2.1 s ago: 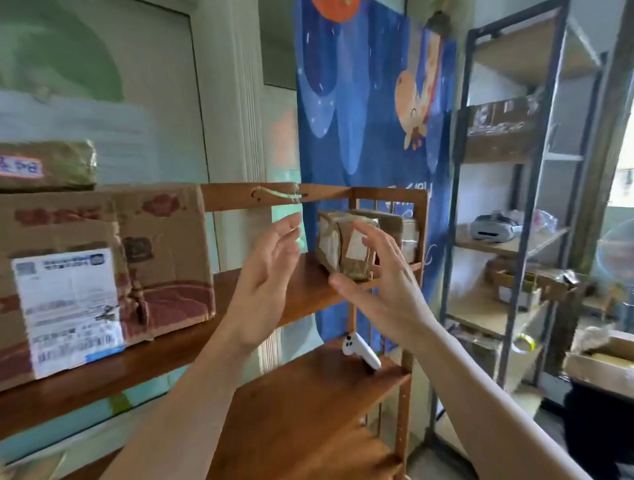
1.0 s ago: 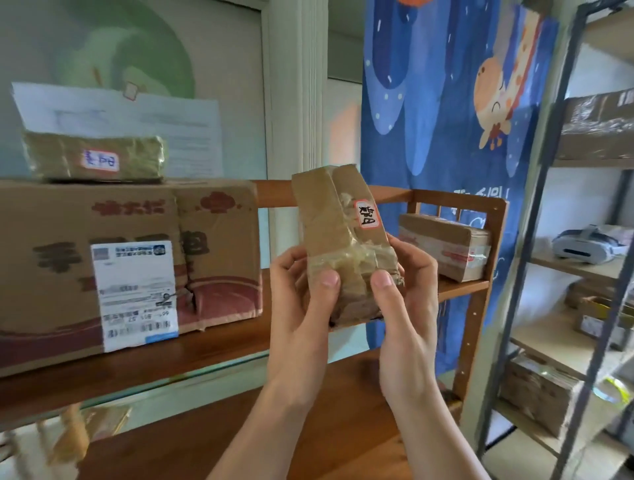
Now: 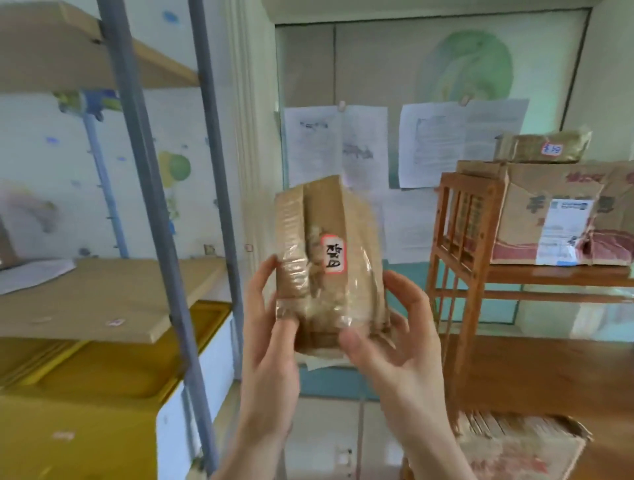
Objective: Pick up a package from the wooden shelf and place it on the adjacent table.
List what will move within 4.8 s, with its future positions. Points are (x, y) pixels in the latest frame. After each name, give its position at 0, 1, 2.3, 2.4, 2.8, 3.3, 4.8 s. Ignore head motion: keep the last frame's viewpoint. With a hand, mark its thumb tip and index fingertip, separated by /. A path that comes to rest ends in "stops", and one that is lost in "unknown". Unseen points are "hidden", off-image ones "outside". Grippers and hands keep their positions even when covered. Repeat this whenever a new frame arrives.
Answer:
crumpled taped brown package: (329, 267) outside outside outside outside outside outside
left hand: (295, 303)/(287, 256) outside outside outside outside outside (55, 250)/(66, 221)
right hand: (335, 341)/(375, 274) outside (36, 322)/(55, 276) (37, 318)/(71, 284) (69, 270)/(91, 277) outside/(61, 254) (90, 273)/(134, 235)

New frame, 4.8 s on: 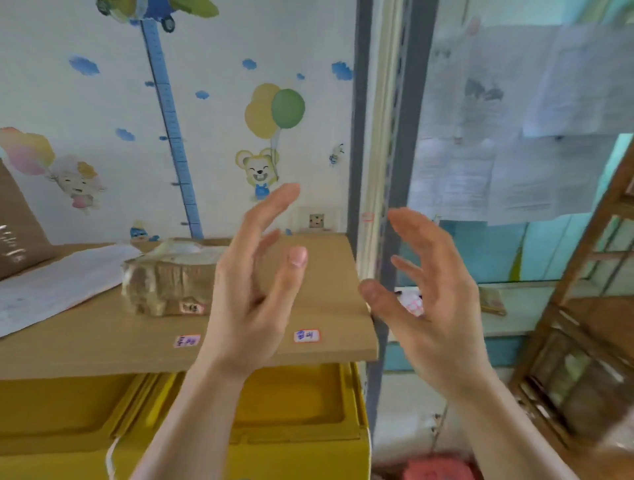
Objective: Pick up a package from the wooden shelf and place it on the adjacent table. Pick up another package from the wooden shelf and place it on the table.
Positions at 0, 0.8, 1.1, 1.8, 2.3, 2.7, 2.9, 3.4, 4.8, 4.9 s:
rectangular cardboard box with red-printed tape: hidden outside outside outside outside outside outside outside (487, 280) (481, 277)
left hand: (297, 244)/(293, 191) outside outside outside outside outside outside outside (462, 333)/(426, 293) (443, 340)/(417, 312)
right hand: (359, 279)/(397, 210) outside outside outside outside outside outside outside outside/(631, 267) outside/(610, 249)

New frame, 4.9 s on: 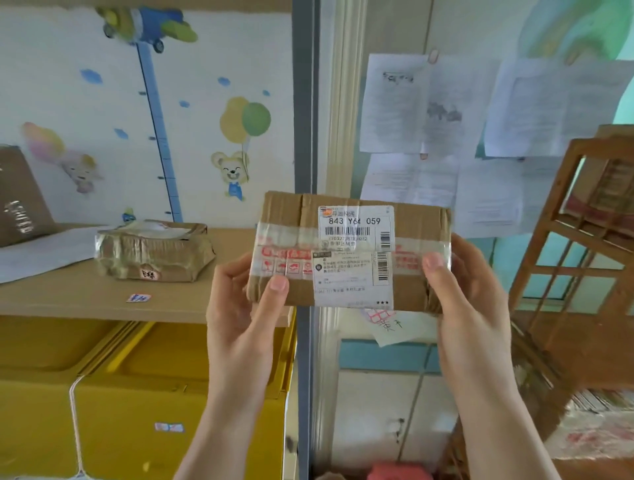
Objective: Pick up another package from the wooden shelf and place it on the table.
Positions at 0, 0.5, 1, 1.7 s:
rectangular cardboard box with red-printed tape: (350, 253) (318, 264) (218, 279) (253, 264)
left hand: (283, 284)/(273, 266) (183, 267)/(238, 265) (147, 301)/(143, 278) (196, 277)/(189, 262)
right hand: (427, 256)/(423, 231) (400, 262)/(400, 252) (265, 285)/(281, 265) (277, 267)/(322, 243)

